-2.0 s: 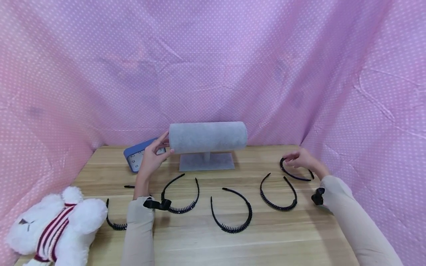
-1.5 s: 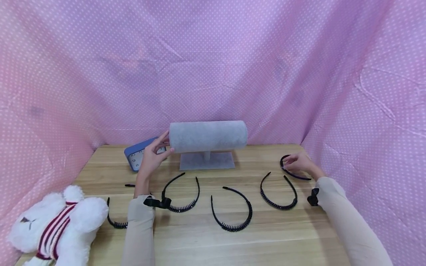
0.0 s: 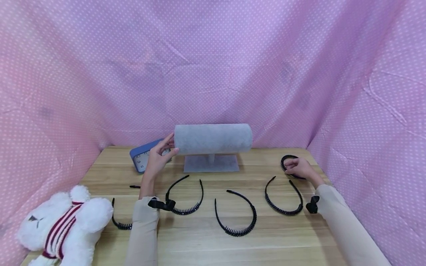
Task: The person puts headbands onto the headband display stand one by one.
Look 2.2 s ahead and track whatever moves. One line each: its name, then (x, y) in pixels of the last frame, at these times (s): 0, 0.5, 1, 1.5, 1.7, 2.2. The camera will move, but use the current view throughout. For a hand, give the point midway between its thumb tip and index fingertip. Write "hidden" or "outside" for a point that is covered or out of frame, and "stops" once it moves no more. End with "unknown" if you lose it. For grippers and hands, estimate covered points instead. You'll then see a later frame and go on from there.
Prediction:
black toothed headband: (292, 166) (291, 162) (289, 158) (282, 148) (280, 142) (272, 135)
right hand: (286, 169) (287, 163) (291, 154) (290, 145) (290, 141) (282, 138)

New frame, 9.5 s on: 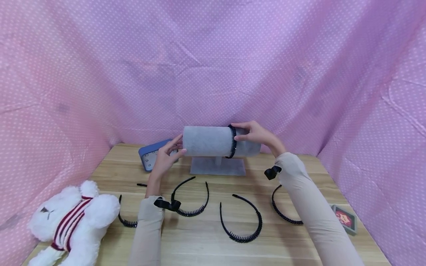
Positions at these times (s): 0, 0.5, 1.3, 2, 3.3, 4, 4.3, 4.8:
black toothed headband: (232, 140) (228, 141) (219, 141) (210, 140) (202, 140) stops
right hand: (231, 132) (227, 130) (218, 130) (207, 132) (199, 133) stops

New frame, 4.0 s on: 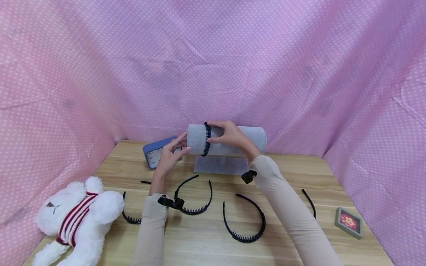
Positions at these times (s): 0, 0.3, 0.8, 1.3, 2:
right hand: (205, 132) (204, 131) (205, 133) (216, 168) (252, 218)

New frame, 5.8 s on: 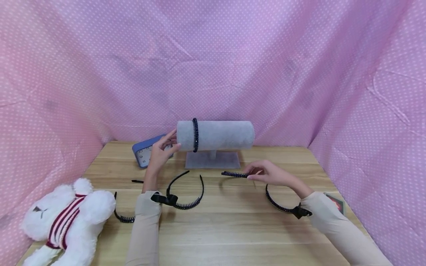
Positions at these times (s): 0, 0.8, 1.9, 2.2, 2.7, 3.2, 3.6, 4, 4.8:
black toothed headband: (240, 175) (266, 162) (264, 134) (260, 133) (255, 133) (252, 134) stops
right hand: (245, 178) (271, 161) (268, 133) (263, 132) (256, 133) (253, 135) (252, 136) (250, 129) (249, 127)

